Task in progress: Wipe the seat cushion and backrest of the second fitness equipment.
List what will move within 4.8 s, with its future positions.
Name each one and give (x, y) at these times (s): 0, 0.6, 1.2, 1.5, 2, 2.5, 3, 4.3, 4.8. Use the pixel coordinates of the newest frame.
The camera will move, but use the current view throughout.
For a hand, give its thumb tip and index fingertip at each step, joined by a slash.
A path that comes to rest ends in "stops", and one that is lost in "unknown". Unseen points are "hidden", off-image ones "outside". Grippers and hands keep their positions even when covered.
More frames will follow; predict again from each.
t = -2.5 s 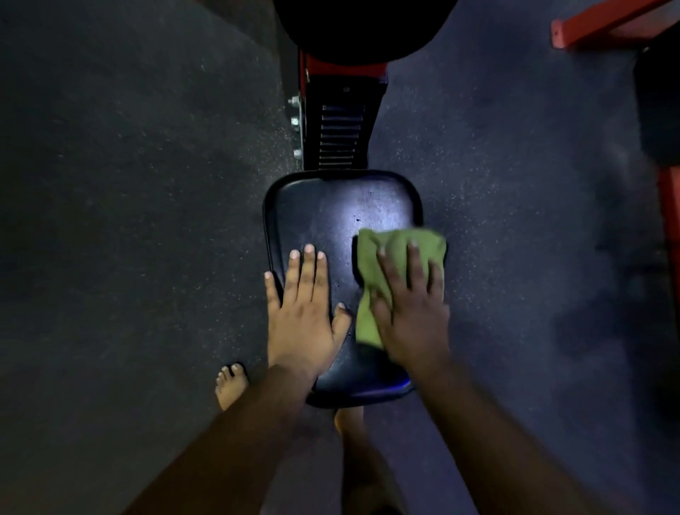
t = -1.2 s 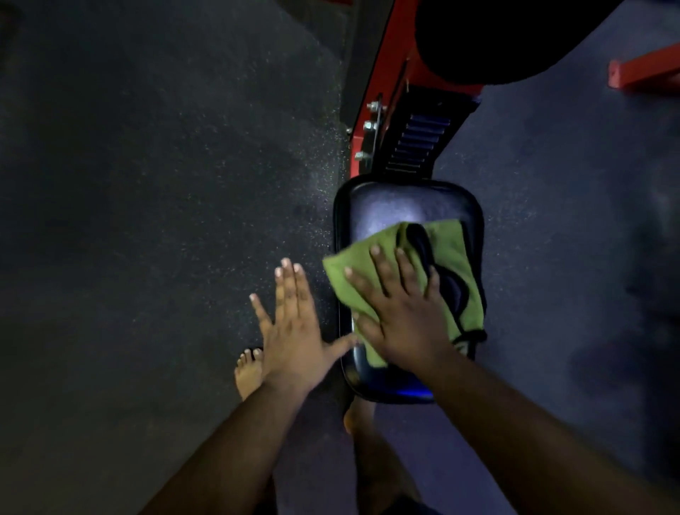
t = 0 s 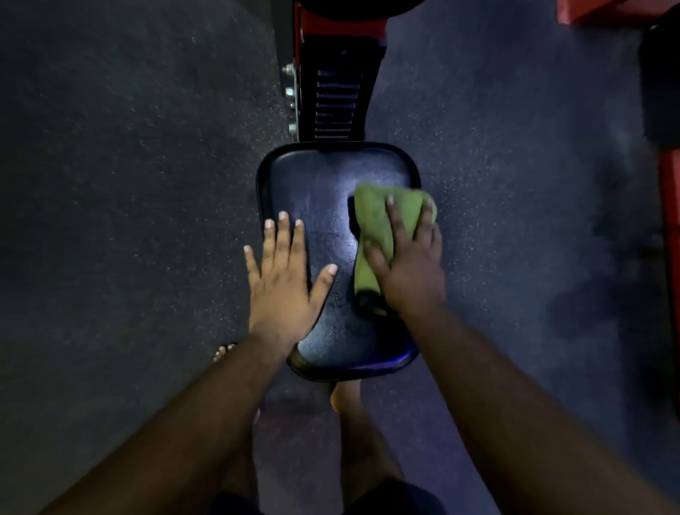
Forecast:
green cleaning cloth with black trim: (391, 242) (384, 186) (369, 217) (346, 207) (344, 319) (384, 220) (386, 183) (369, 336) outside
left hand: (328, 265)/(294, 224) (322, 261)/(291, 221) (317, 263)/(280, 221) (275, 261)/(233, 218) (263, 277)/(239, 234) (318, 269)/(287, 224) (324, 278)/(292, 232) (291, 337)/(269, 271) outside/(381, 452)
right hand: (369, 240)/(395, 197) (352, 180)/(376, 139) (325, 233)/(339, 186) (287, 210)/(305, 159) (297, 372)/(284, 328) (347, 231)/(368, 184) (350, 179)/(368, 140) (321, 374)/(317, 323) outside/(352, 437)

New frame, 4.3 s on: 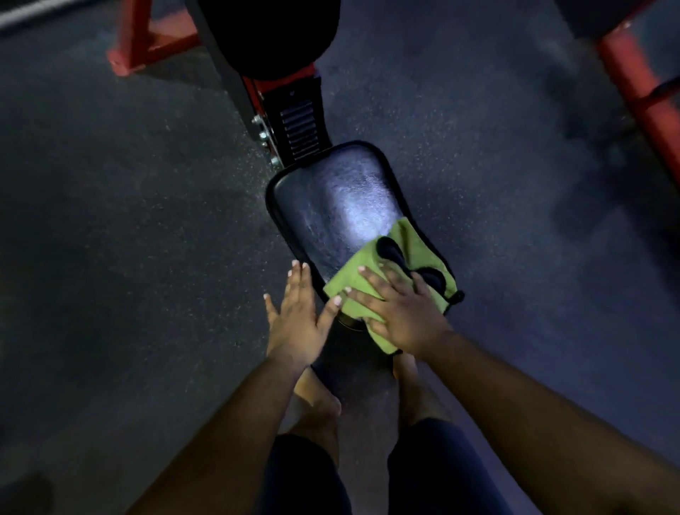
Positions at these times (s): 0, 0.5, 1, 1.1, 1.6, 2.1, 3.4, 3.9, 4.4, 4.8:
green cleaning cloth with black trim: (393, 282) (403, 334) (205, 207) (42, 126) hidden hidden outside outside outside outside
left hand: (337, 297)/(303, 263) (426, 302)/(406, 304) (212, 59)/(262, 72) unknown
right hand: (370, 324)/(352, 288) (399, 363)/(389, 306) (260, 145)/outside (95, 60)/outside unknown

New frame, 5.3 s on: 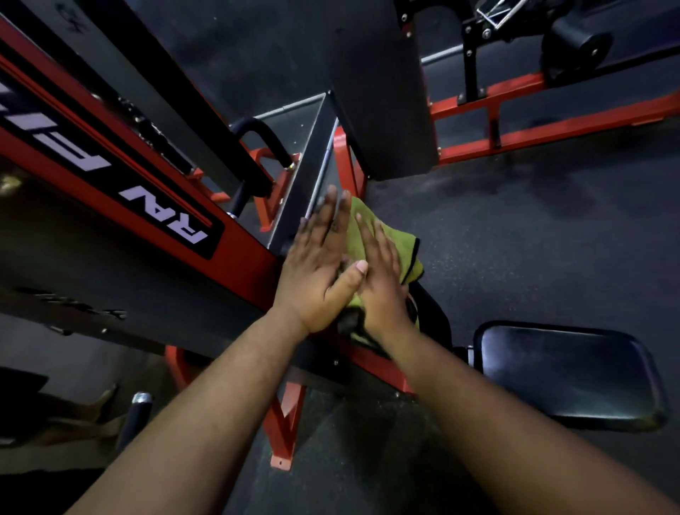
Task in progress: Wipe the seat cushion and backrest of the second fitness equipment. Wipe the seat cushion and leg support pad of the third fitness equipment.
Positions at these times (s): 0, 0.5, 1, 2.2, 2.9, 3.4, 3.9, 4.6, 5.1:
green cleaning cloth with black trim: (377, 265) (404, 293) (436, 311) (389, 413) outside hidden hidden hidden outside
left hand: (361, 257)/(340, 198) (378, 268)/(366, 224) (375, 267)/(360, 223) (418, 441)/(375, 415) outside unknown
right hand: (343, 255)/(357, 213) (387, 284)/(401, 252) (424, 298)/(435, 284) (367, 415)/(385, 359) outside unknown

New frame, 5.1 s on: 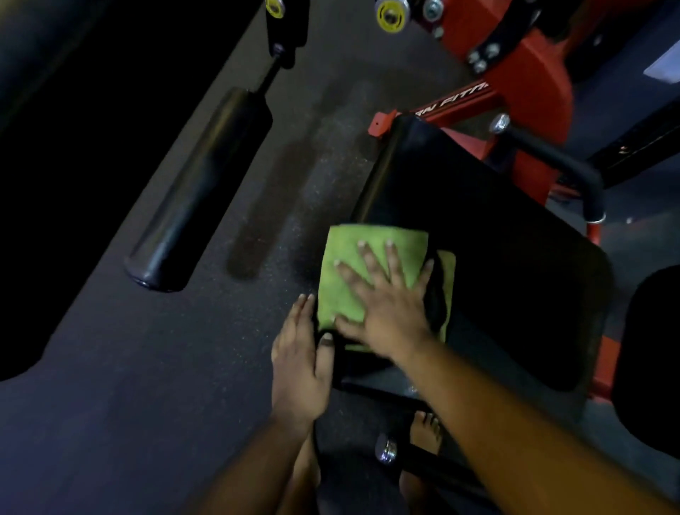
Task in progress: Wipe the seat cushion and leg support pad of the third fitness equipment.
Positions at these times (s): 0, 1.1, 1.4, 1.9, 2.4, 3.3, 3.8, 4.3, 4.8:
green cleaning cloth with black trim: (382, 285) (493, 366) (550, 372) (551, 323) (567, 284) (558, 345) (547, 373) (486, 364) (489, 342)
left hand: (325, 333)/(311, 296) (403, 346)/(400, 291) (413, 313)/(410, 261) (419, 308)/(421, 253) stops
right hand: (334, 316)/(341, 261) (427, 346)/(468, 315) (500, 359)/(543, 338) (505, 313)/(535, 290) (527, 270)/(561, 258) (518, 327)/(560, 328) (508, 353)/(555, 355) (447, 350)/(487, 334) (438, 342)/(474, 308)

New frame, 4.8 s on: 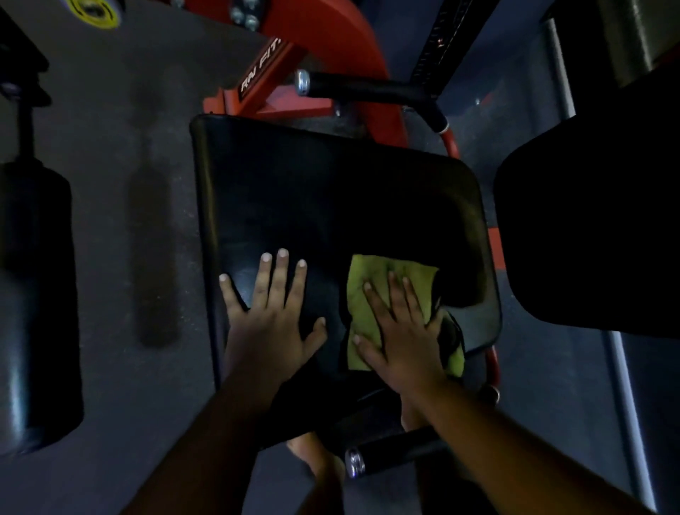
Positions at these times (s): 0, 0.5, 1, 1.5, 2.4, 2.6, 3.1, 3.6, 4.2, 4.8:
green cleaning cloth with black trim: (397, 310) (362, 194) (437, 179) (436, 324) (299, 171) (293, 228) (258, 300) (361, 296) (359, 359) (396, 333)
left hand: (320, 317)/(295, 262) (320, 320)/(295, 263) (320, 318)/(293, 263) (319, 317)/(294, 263) (305, 315)/(266, 257) (296, 311)/(249, 256) (232, 395)/(188, 362) (265, 402)/(231, 356) (306, 389)/(277, 337) (285, 386)/(252, 340)
right hand: (355, 336)/(370, 284) (342, 220)/(347, 178) (404, 194)/(421, 156) (395, 340)/(421, 302) (256, 198)/(254, 151) (278, 271)/(249, 222) (224, 358)/(204, 313) (315, 311)/(335, 259) (309, 396)/(314, 342) (342, 384)/(336, 335)

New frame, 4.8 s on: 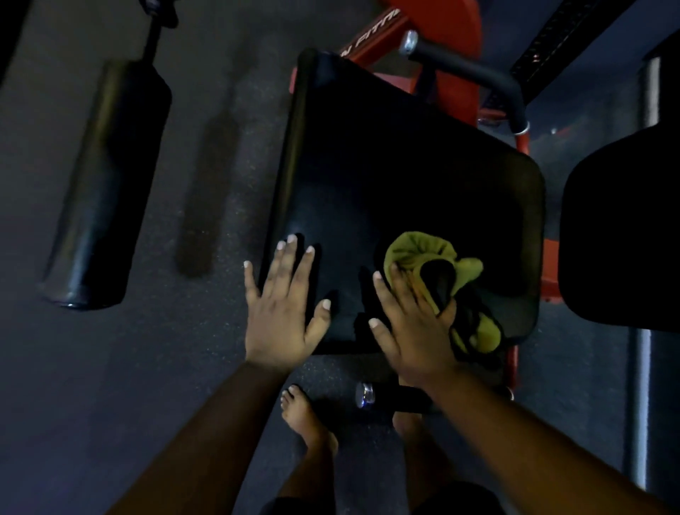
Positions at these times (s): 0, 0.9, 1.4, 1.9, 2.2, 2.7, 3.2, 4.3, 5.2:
green cleaning cloth with black trim: (438, 285) (327, 150) (311, 265) (306, 329) outside outside outside outside outside
left hand: (326, 295)/(307, 247) (308, 276)/(271, 240) (250, 299)/(217, 273) (173, 405)/(116, 309) unknown
right hand: (372, 319)/(378, 273) (298, 185)/(285, 142) (283, 312)/(270, 264) (286, 345)/(273, 275) unknown

